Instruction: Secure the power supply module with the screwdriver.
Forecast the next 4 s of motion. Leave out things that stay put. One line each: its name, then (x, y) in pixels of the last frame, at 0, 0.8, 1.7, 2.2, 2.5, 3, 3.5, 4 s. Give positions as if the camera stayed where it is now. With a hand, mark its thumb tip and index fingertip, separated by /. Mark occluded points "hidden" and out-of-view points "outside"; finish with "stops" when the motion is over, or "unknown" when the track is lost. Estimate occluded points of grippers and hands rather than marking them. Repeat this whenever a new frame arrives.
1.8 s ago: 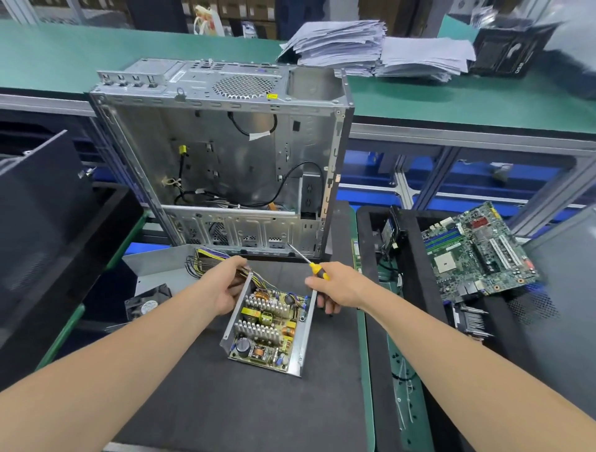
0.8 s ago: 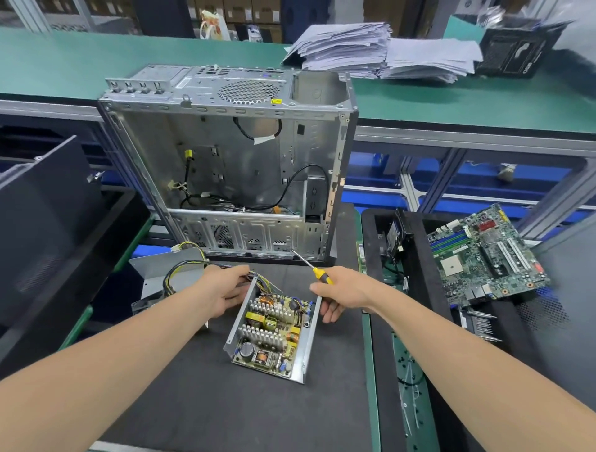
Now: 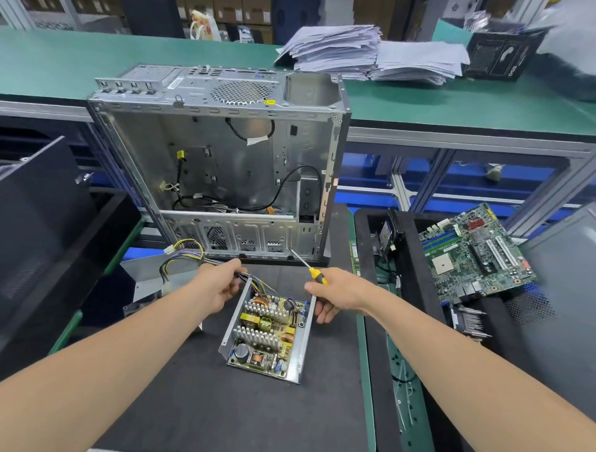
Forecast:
yellow and black screwdriver: (313, 272) (312, 272) (315, 313) (348, 289) (343, 284) (329, 281) (328, 273) (302, 262)
open power supply module with wires: (267, 332) (268, 335) (256, 351) (251, 352) (250, 349) (237, 336) stops
left hand: (241, 269)/(242, 271) (238, 280)/(239, 282) (268, 287)/(262, 281) (263, 300)/(244, 308) (262, 301)/(247, 307) (265, 299)/(255, 298) (274, 287)/(273, 281) (283, 271)/(286, 266)
right hand: (306, 284)/(313, 293) (308, 283)/(312, 293) (309, 328)/(309, 339) (344, 303)/(347, 311) (343, 298)/(343, 301) (324, 296)/(331, 299) (320, 285)/(334, 293) (286, 268)/(282, 274)

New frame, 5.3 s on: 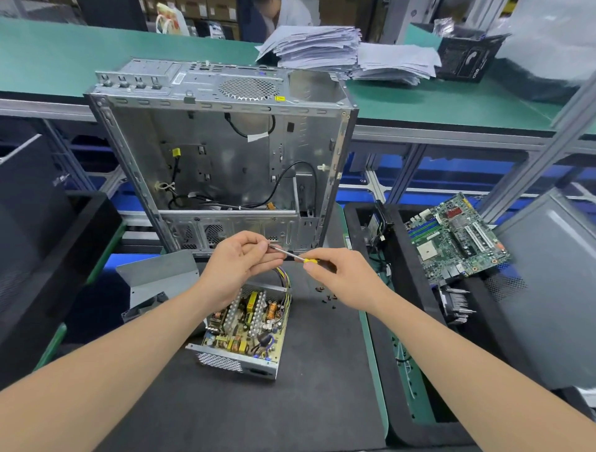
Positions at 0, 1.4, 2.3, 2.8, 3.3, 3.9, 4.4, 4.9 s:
yellow and black screwdriver: (307, 261) (303, 268) (290, 259) (285, 262) (316, 262) (314, 260) (313, 260) (314, 271)
open power supply module with wires: (245, 329) (245, 329) (251, 324) (256, 325) (279, 312) (274, 307) stops
small dark screw: (269, 245) (270, 254) hidden hidden hidden hidden hidden (283, 252)
left hand: (264, 244)/(269, 245) (265, 250)/(268, 252) (206, 315)/(184, 313) (209, 331)/(198, 316) (235, 303)/(224, 281) (241, 263)/(242, 253) (267, 268)/(298, 252) (277, 256)/(279, 240)
right hand: (308, 263)/(299, 259) (301, 270)/(299, 271) (273, 270)/(290, 268) (274, 281)/(287, 269) (301, 282)/(321, 271) (300, 289)/(315, 266) (298, 287)/(310, 269) (308, 284)/(316, 279)

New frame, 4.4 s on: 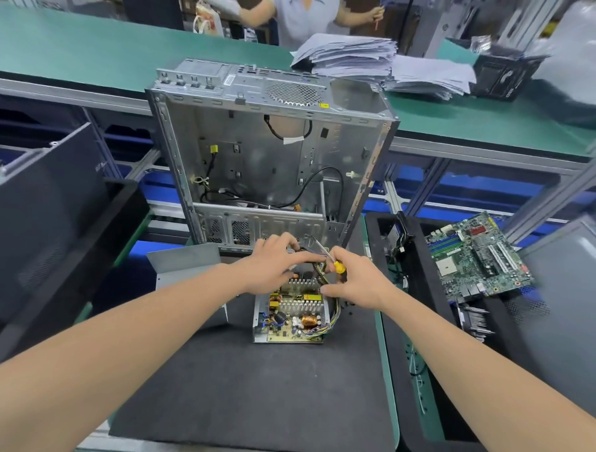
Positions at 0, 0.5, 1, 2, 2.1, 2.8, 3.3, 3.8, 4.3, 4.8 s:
yellow and black screwdriver: (337, 265) (338, 275) (335, 284) (300, 294) (297, 299) (282, 306) (277, 309) (274, 313) (268, 318) (270, 312)
small dark screw: hidden (309, 254) (293, 294) hidden hidden hidden hidden hidden hidden hidden
left hand: (290, 268)/(323, 255) (304, 257)/(307, 241) (288, 294)/(288, 294) (246, 348)/(251, 343) (252, 354)/(257, 348) (253, 357)/(264, 339) stops
right hand: (321, 289)/(334, 273) (331, 288)/(339, 283) (341, 290)/(343, 277) (295, 296)/(300, 292) (291, 301)/(295, 296) (278, 312)/(281, 305) (270, 318)/(273, 306) (270, 318)/(271, 314) (269, 328)/(266, 323) (269, 317)/(275, 309)

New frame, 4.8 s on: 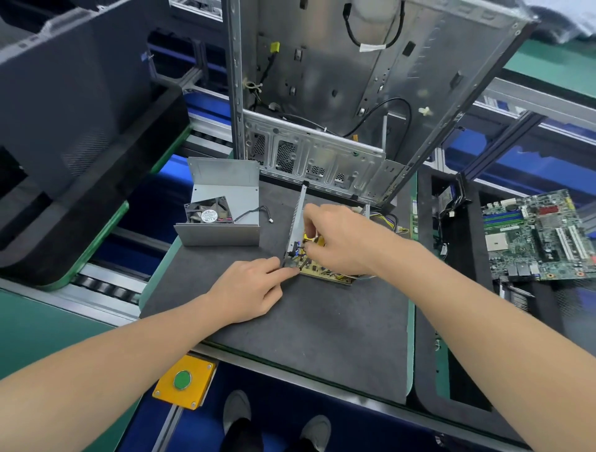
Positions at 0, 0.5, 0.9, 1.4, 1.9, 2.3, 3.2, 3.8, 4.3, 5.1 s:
right hand: (308, 244)/(315, 239) (300, 245)/(310, 240) (318, 249)/(307, 241) (309, 226)/(335, 240) (337, 245)/(314, 254) (304, 236)/(325, 240) (300, 229)/(319, 232) (297, 242)/(313, 239) (333, 242)/(310, 252) (326, 245)/(307, 253)

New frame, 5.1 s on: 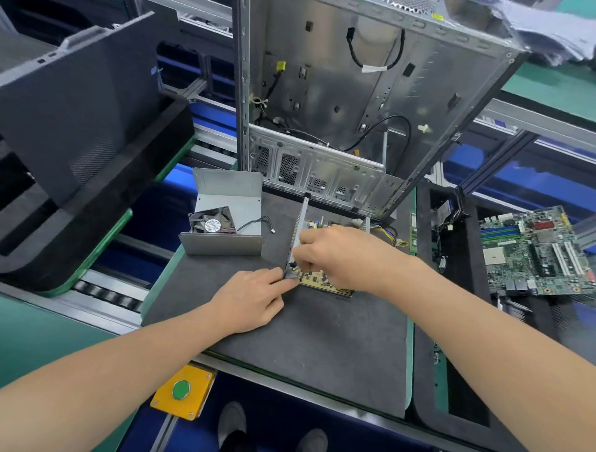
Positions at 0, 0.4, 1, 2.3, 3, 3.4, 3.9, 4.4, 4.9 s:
yellow and black screwdriver: hidden (311, 254) (383, 220) (425, 231) (399, 238) (399, 239) (397, 248) (420, 249) (425, 224)
left hand: (280, 295)/(295, 282) (281, 294)/(295, 281) (303, 295)/(313, 292) (377, 277)/(388, 265) (384, 259)/(386, 258) (380, 253)/(392, 257) (385, 255)/(397, 257) (366, 236)/(381, 239) (382, 246)/(389, 240)
right hand: (327, 257)/(309, 265) (317, 257)/(307, 259) (401, 223)/(396, 227) (423, 264)/(418, 249) (399, 263)/(404, 256) (398, 261)/(400, 256) (387, 282)/(400, 267) (395, 279)/(412, 269) (379, 248)/(409, 240)

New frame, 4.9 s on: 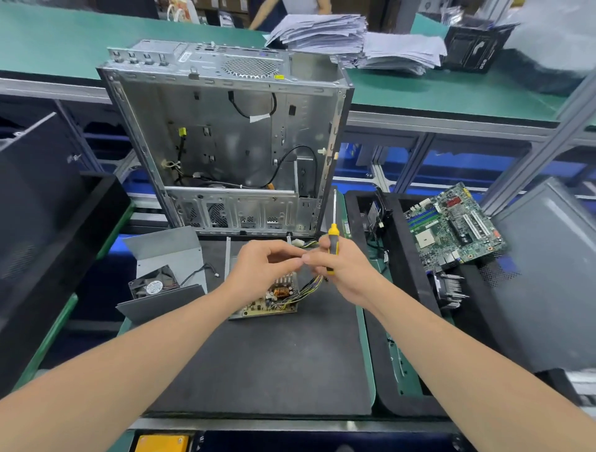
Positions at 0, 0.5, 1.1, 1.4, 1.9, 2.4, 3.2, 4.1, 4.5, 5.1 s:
yellow and black screwdriver: (333, 233) (308, 233) (285, 247) (288, 251) (288, 255) (286, 265) (353, 273) (385, 275) (370, 268) (358, 267)
small dark screw: hidden hidden (259, 238) (258, 242) (257, 249) (256, 258) hidden hidden hidden hidden
left hand: (302, 262)/(307, 256) (282, 254)/(282, 250) (259, 246)/(256, 240) (257, 248)/(256, 244) (251, 253)/(252, 249) (252, 260)/(256, 257) (312, 261)/(319, 255) (333, 270)/(334, 265) (309, 278)/(306, 272) (263, 287)/(263, 271)
right hand: (303, 264)/(325, 250) (278, 254)/(308, 252) (293, 245)/(287, 260) (295, 248)/(291, 260) (292, 252)/(288, 258) (290, 257)/(293, 274) (356, 269)/(345, 280) (384, 271)/(376, 283) (369, 262)/(362, 275) (361, 262)/(349, 274)

